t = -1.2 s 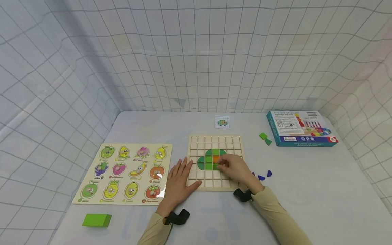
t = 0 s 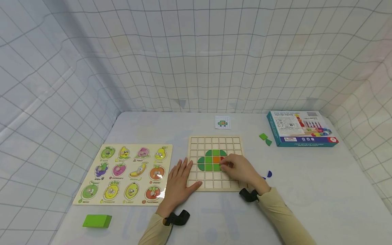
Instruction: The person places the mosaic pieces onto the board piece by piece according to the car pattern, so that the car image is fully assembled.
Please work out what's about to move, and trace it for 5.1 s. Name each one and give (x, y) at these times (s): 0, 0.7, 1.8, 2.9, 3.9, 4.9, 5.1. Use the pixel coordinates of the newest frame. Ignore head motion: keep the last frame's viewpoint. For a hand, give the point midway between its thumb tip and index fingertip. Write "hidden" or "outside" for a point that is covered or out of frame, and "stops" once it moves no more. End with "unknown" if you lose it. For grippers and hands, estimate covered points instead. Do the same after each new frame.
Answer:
light green square tile: (263, 136) (263, 136) (261, 137) (255, 147) (255, 149) (232, 161) (230, 164)
right hand: (215, 166) (252, 147) (256, 138) (250, 149) (250, 148) (227, 163) (225, 164)

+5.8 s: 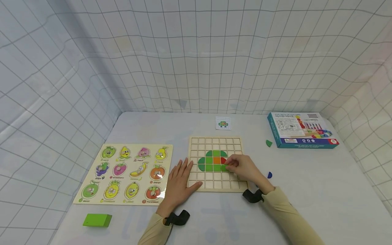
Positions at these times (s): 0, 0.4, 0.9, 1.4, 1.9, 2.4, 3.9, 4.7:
dark green quarter-circle tile: (269, 143) (269, 143) (269, 143) (269, 143) (269, 143) (269, 143) (265, 148) (266, 152)
right hand: (220, 167) (220, 167) (221, 167) (221, 167) (225, 168) (245, 153) (259, 149) (259, 152)

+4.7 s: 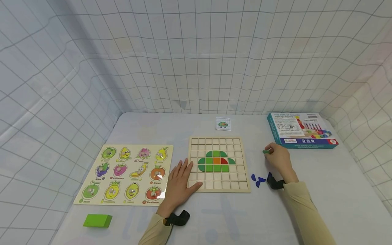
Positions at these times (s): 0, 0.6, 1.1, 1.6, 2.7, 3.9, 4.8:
dark green quarter-circle tile: (266, 152) (254, 156) (237, 167) (233, 168) stops
right hand: (259, 153) (246, 157) (232, 166) (228, 167) (227, 167) (234, 166) (263, 173)

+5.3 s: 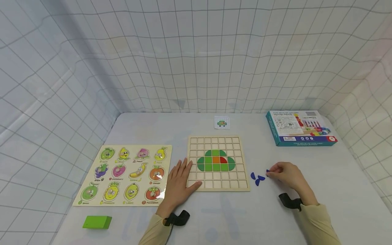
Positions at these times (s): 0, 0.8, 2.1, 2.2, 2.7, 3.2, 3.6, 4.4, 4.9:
blue semicircle tile: (268, 171) (267, 172) (271, 178) (271, 178) (270, 179) (243, 170) (221, 172) (207, 175) (208, 173)
right hand: (263, 174) (261, 175) (265, 180) (265, 180) (264, 180) (236, 171) (215, 173) (201, 175) (202, 175)

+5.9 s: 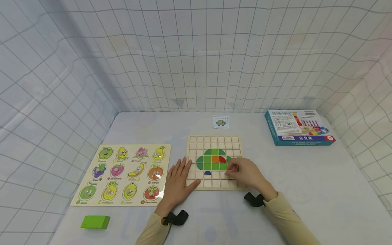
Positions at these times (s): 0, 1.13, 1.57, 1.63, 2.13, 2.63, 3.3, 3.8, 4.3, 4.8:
blue semicircle tile: hidden (260, 177) (260, 175) (260, 175) (260, 175) (260, 175) (246, 173) (219, 174) (208, 176) (207, 176)
right hand: (221, 173) (253, 177) (253, 177) (254, 177) (254, 176) (253, 176) (240, 175) (214, 176) (204, 177) (202, 177)

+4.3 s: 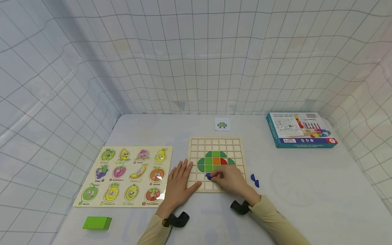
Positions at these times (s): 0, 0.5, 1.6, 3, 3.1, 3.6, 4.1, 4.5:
right hand: (205, 178) (203, 178) (201, 178) (231, 173) (237, 174) (244, 177) stops

